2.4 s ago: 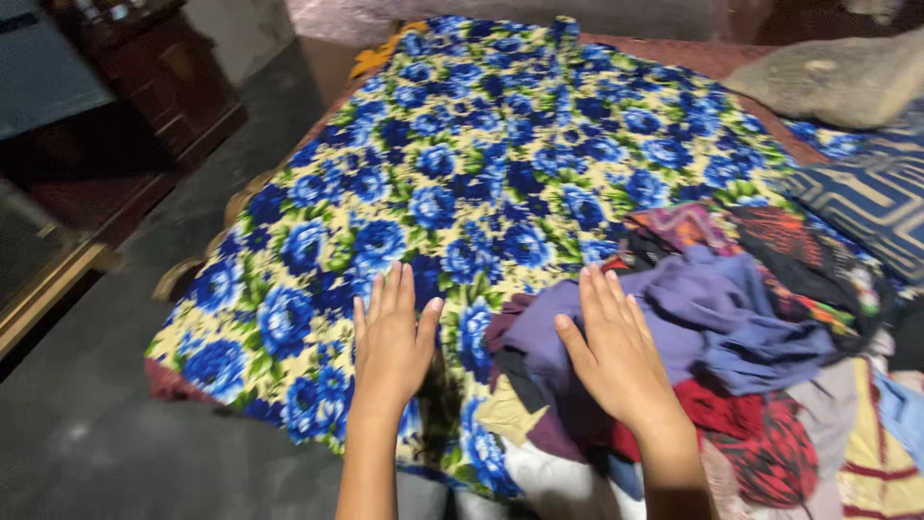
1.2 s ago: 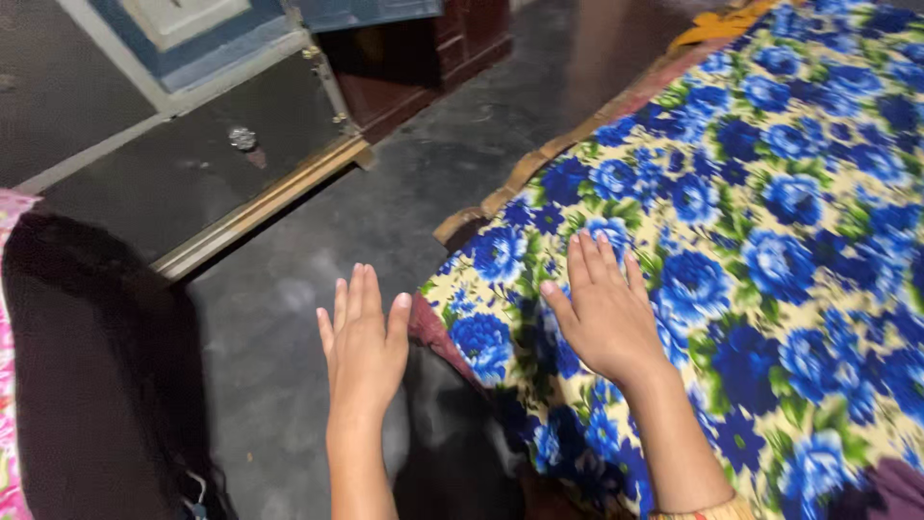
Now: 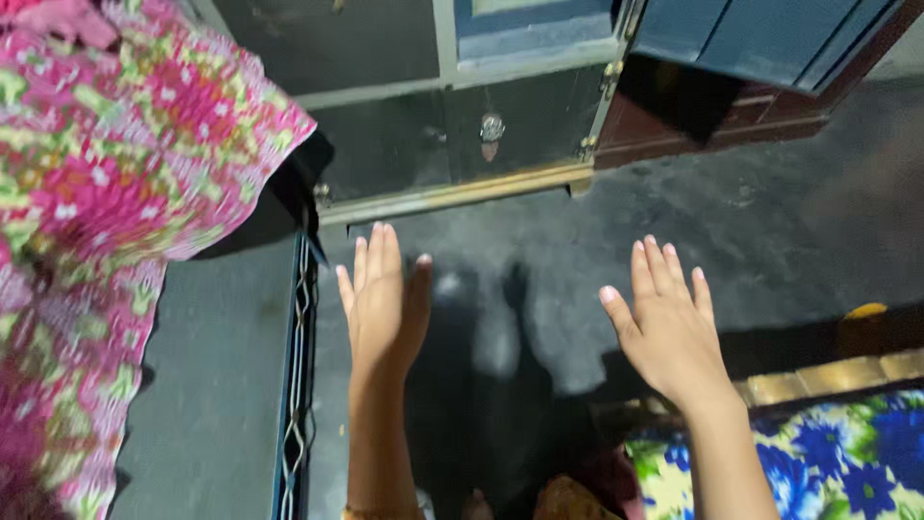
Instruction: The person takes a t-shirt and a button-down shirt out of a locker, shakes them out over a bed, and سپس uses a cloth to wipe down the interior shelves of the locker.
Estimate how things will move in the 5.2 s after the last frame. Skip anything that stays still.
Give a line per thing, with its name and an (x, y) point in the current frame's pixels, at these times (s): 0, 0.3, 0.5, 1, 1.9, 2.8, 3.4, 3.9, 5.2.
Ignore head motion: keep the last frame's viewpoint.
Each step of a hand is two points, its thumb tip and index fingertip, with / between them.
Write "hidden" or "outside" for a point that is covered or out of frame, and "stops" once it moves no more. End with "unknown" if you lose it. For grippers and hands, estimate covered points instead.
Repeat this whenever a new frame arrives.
left hand: (424, 258)/(384, 224) (430, 174)/(394, 145) (444, 120)/(410, 93) (475, 30)/(438, 8) outside outside outside outside outside
right hand: (606, 292)/(644, 244) (588, 198)/(617, 162) (589, 141)/(614, 104) (609, 62)/(629, 31) outside outside outside outside outside

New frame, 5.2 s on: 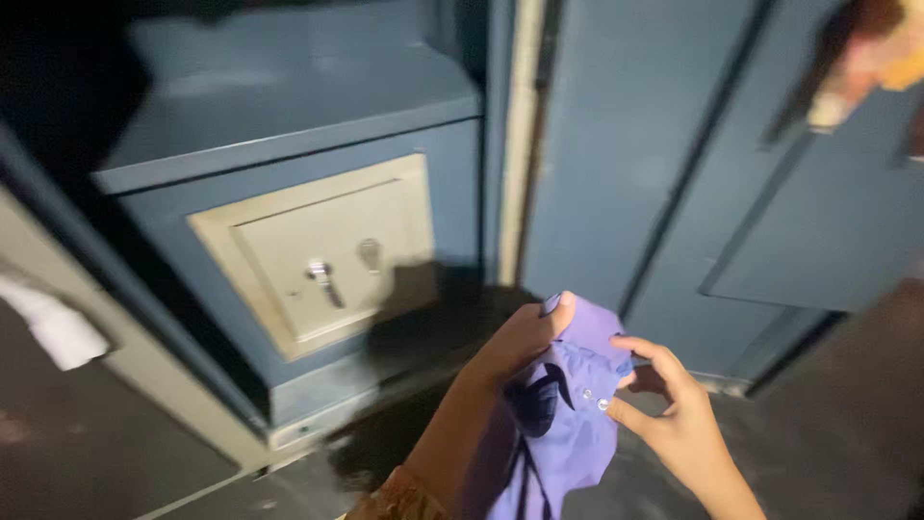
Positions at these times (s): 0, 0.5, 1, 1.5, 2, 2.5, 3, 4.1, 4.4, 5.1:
purple collared shirt: (563, 404) (776, 433) (739, 407) (754, 485) outside outside outside outside outside outside
left hand: (572, 297)/(583, 330) (739, 337)/(757, 362) (742, 358)/(749, 379) (638, 448)/(640, 401) outside outside outside outside outside (755, 480)/(753, 477)
right hand: (609, 411)/(617, 347) (758, 455)/(819, 383) (802, 438)/(786, 424) outside outside outside outside outside outside outside

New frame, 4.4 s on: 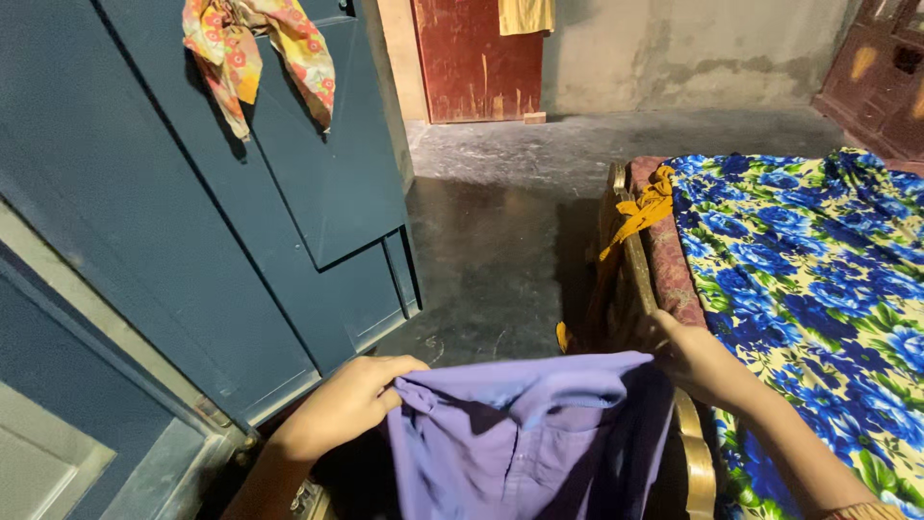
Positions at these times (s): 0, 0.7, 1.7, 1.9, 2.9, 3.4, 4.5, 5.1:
purple collared shirt: (527, 436) (522, 403) (474, 389) (483, 380) (472, 371) (477, 385) (467, 452) (505, 431)
left hand: (402, 398)/(426, 378) (398, 329)/(408, 330) (340, 332)/(341, 320) (286, 321)/(292, 319) (290, 292)/(272, 288) (317, 335)/(306, 333) (361, 361)/(356, 358) (362, 379)/(355, 376)
right hand: (651, 363)/(640, 333) (629, 353)/(628, 356) (649, 277)/(638, 266) (651, 257)/(644, 255) (624, 252)/(637, 244) (640, 280)/(655, 280) (597, 350)/(607, 348) (613, 348)/(621, 345)

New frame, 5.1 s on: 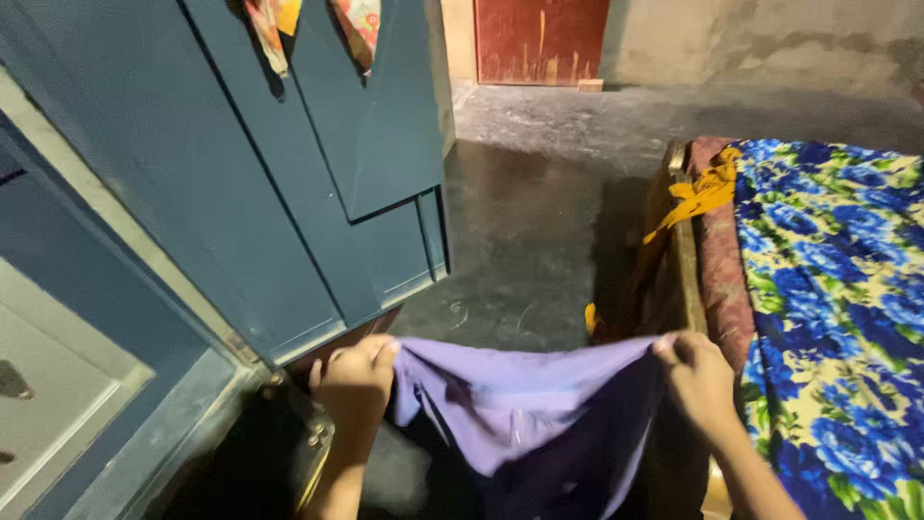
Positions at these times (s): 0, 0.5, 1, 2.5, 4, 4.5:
purple collared shirt: (531, 412) (499, 402) (572, 330) (548, 407) outside outside
left hand: (394, 342)/(388, 338) (526, 286)/(533, 281) (530, 455)/(486, 377) (422, 358)/(413, 289) outside outside
right hand: (657, 343)/(665, 340) (514, 355)/(531, 307) (592, 199)/(596, 197) (707, 456)/(735, 369) unknown

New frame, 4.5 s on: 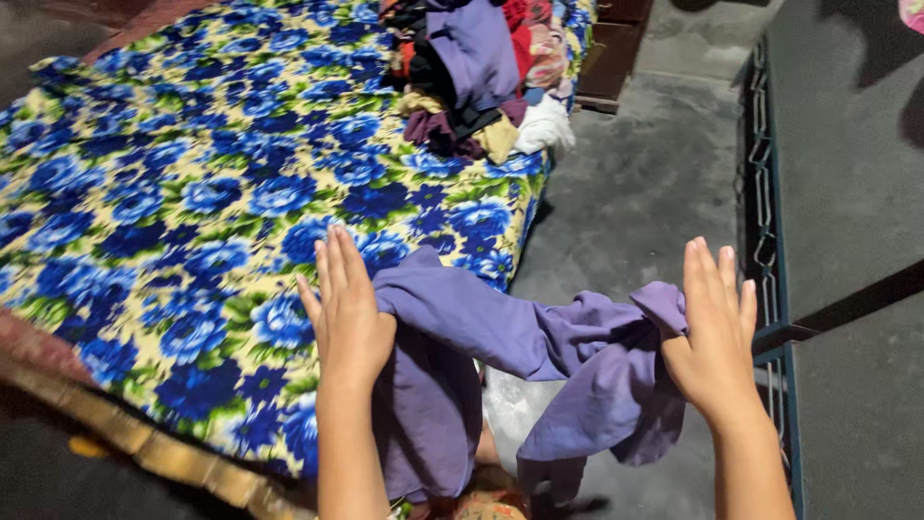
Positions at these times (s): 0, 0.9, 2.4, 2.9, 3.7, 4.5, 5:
purple collared shirt: (520, 347) (562, 319) (528, 190) (497, 144) (444, 76) (443, 102) (450, 69)
left hand: (371, 313)/(335, 232) (447, 253)/(433, 172) (446, 79)/(420, 27) (437, 47)/(416, 31) outside (449, 52)/(420, 16) (452, 6)/outside
right hand: (685, 341)/(695, 245) (756, 296)/(783, 204) (654, 71)/(649, 5) outside outside (473, 53)/(449, 6) outside

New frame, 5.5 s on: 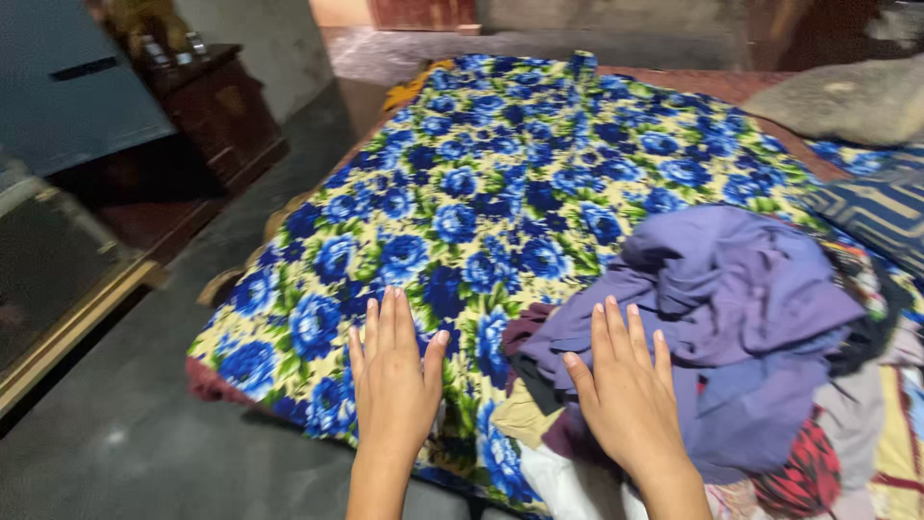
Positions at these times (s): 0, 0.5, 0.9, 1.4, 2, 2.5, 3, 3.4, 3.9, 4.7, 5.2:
left hand: (441, 335)/(395, 290) (269, 409)/(203, 381) (70, 468)/outside outside outside outside outside outside outside outside outside
right hand: (569, 359)/(603, 308) (451, 379)/(470, 322) (289, 421)/(310, 357) (169, 373)/(192, 320) (63, 307)/(77, 270) outside outside outside outside outside outside

